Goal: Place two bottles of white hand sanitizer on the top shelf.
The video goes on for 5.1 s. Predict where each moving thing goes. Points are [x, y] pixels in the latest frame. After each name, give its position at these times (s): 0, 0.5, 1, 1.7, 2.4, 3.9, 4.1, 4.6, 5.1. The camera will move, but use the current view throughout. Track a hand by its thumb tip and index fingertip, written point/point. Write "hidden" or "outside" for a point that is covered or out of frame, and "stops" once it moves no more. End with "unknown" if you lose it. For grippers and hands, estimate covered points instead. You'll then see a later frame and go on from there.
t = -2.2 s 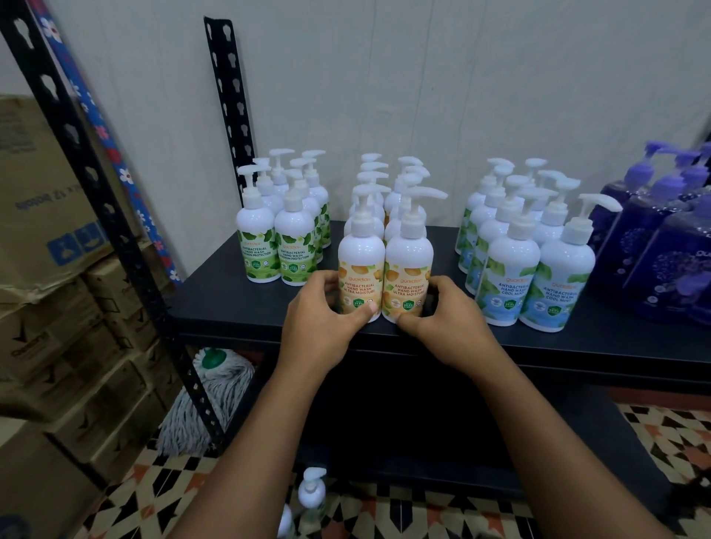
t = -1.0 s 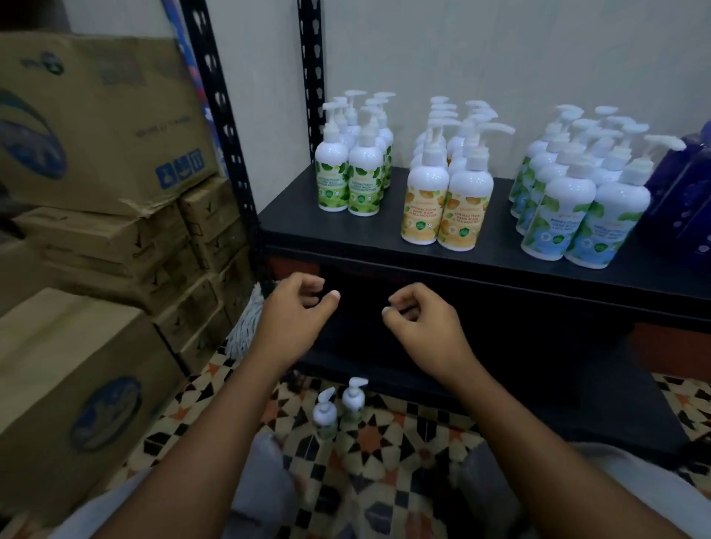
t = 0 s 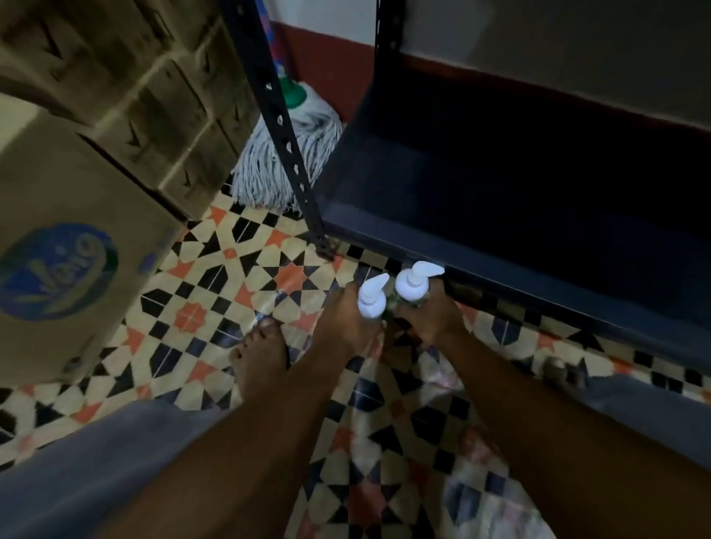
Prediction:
white pump bottle with green label: [411, 290] [449, 319] hidden hidden hidden hidden hidden hidden hidden
right hand: [392, 306]/[419, 279] [430, 329]/[459, 310] unknown

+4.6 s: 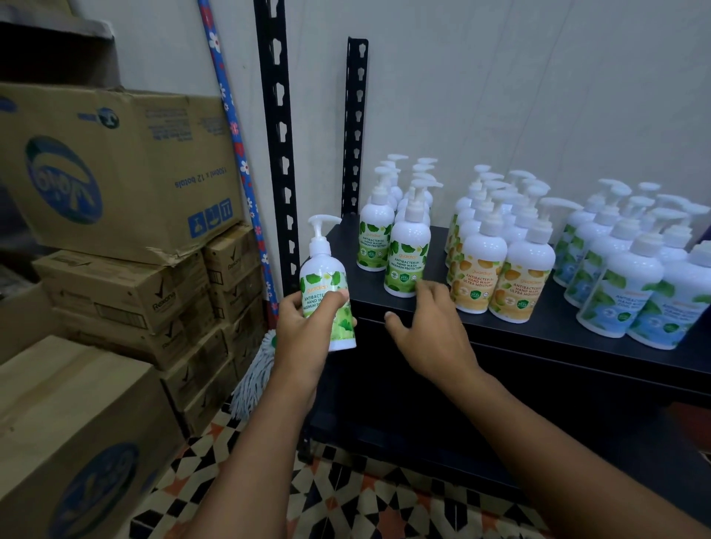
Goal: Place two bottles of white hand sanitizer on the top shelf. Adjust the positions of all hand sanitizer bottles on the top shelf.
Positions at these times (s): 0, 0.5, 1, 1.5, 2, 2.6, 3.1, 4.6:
white pump bottle with green label: [325, 295] [356, 249] [364, 249] [368, 242] stops
left hand: [347, 293]/[324, 291] [382, 270]/[348, 239] [384, 281]/[354, 252] [384, 271]/[357, 249] [394, 282]/[355, 253] [398, 271]/[377, 264] [409, 135]/[397, 135] [391, 159]/[400, 158]
right hand: [387, 311]/[416, 280] [391, 355]/[415, 296] [391, 323]/[414, 290] [388, 324]/[414, 293] [386, 328]/[415, 289] [423, 337]/[433, 338] [470, 161]/[473, 184] [447, 161]/[441, 168]

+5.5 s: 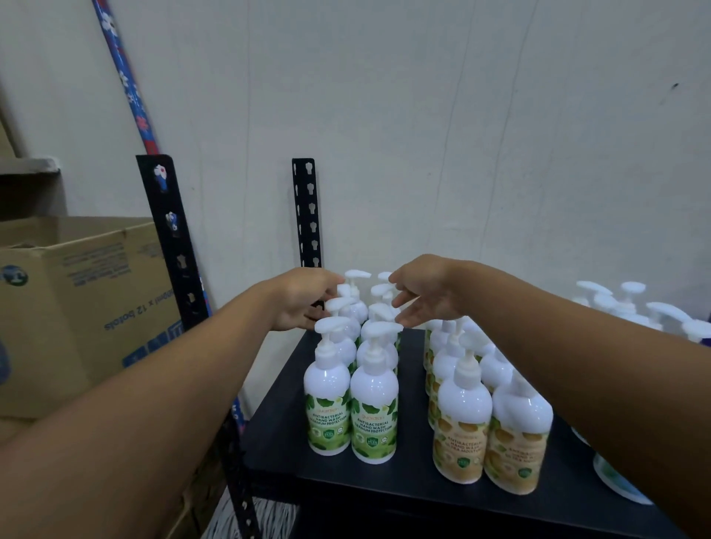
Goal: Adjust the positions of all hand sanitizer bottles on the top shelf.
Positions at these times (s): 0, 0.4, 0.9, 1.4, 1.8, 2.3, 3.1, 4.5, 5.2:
white pump bottle with green label: [328, 400] [328, 400] [328, 400] [328, 400] [328, 400] [328, 400] [327, 401] [352, 342] [352, 342]
white pump bottle with green label: [373, 407] [373, 407] [373, 407] [373, 407] [373, 407] [373, 407] [373, 407] [377, 425] [377, 425]
left hand: [339, 289]/[348, 297] [344, 300]/[354, 295] [347, 295]/[340, 293] [342, 311]/[332, 310] [338, 315]/[342, 309] [336, 317]/[347, 308] [328, 335]/[338, 325] [487, 344]/[497, 334] [478, 336]/[481, 322]
right hand: [398, 284]/[398, 288] [403, 287]/[393, 287] [406, 291]/[395, 293] [376, 310]/[382, 308] [402, 318]/[387, 317] [402, 312]/[389, 316] [403, 347]/[396, 339] [570, 351]/[548, 352] [566, 338]/[545, 344]

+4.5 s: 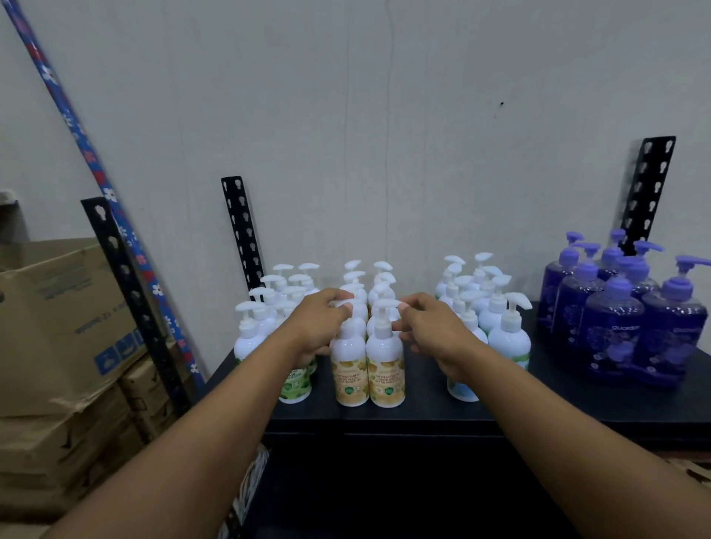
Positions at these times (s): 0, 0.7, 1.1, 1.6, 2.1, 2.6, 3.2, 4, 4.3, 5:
left hand: [349, 305]/[358, 298] [344, 301]/[352, 292] [343, 286]/[347, 280] [341, 293]/[355, 285] [336, 295]/[357, 285] [342, 268]/[349, 267] [351, 281]/[363, 283] [349, 283]/[367, 278] [349, 277]/[360, 275] [348, 268]/[353, 265]
right hand: [404, 304]/[394, 307] [404, 296]/[397, 302] [397, 293]/[382, 282] [402, 291]/[387, 289] [404, 299]/[394, 293] [398, 275]/[395, 279] [398, 285]/[393, 283] [406, 282]/[392, 277] [400, 273]/[393, 275] [389, 270]/[383, 272]

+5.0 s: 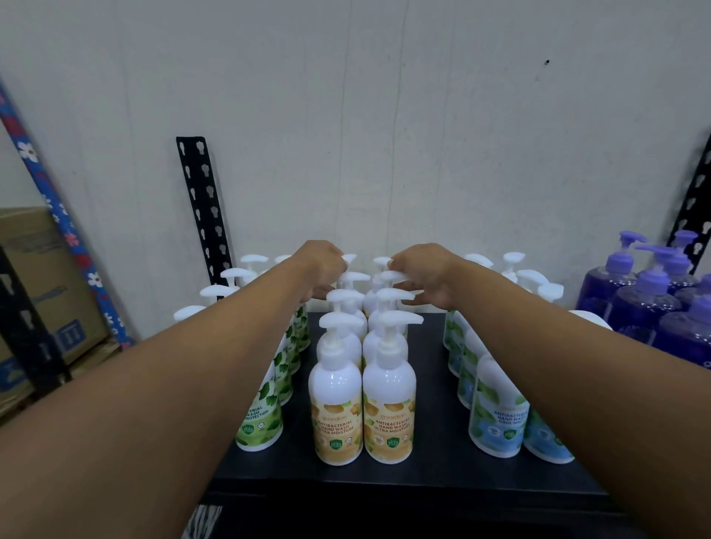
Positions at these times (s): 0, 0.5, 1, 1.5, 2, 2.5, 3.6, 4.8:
left hand: [340, 263]/[346, 260] [347, 264]/[359, 263] [341, 267]/[359, 263] [345, 215]/[358, 208] [548, 299]/[552, 291] [547, 316]/[505, 286] [525, 312]/[534, 306] [497, 296]/[500, 290]
right hand: [393, 269]/[385, 271] [409, 267]/[393, 271] [414, 269]/[394, 269] [479, 200]/[462, 224] outside [595, 320]/[593, 323] [610, 314]/[581, 318] [581, 298]/[553, 301]

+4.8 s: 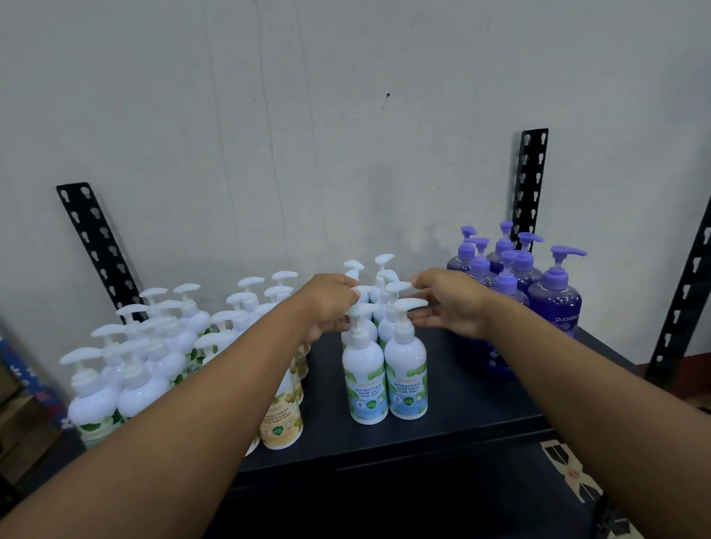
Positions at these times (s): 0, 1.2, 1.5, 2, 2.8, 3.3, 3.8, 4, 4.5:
left hand: [355, 297]/[362, 290] [350, 283]/[357, 278] [349, 285]/[358, 278] [337, 265]/[342, 267] [360, 261]/[354, 265] [362, 242]/[354, 249] [483, 226]/[477, 223] [516, 258]/[502, 246] [511, 256]/[514, 257]
right hand: [416, 289]/[402, 293] [400, 279]/[392, 278] [402, 273]/[389, 275] [405, 256]/[400, 262] [401, 265]/[384, 266] [407, 243]/[405, 247] [549, 190]/[537, 203] [602, 228]/[589, 232] [589, 256]/[571, 258]

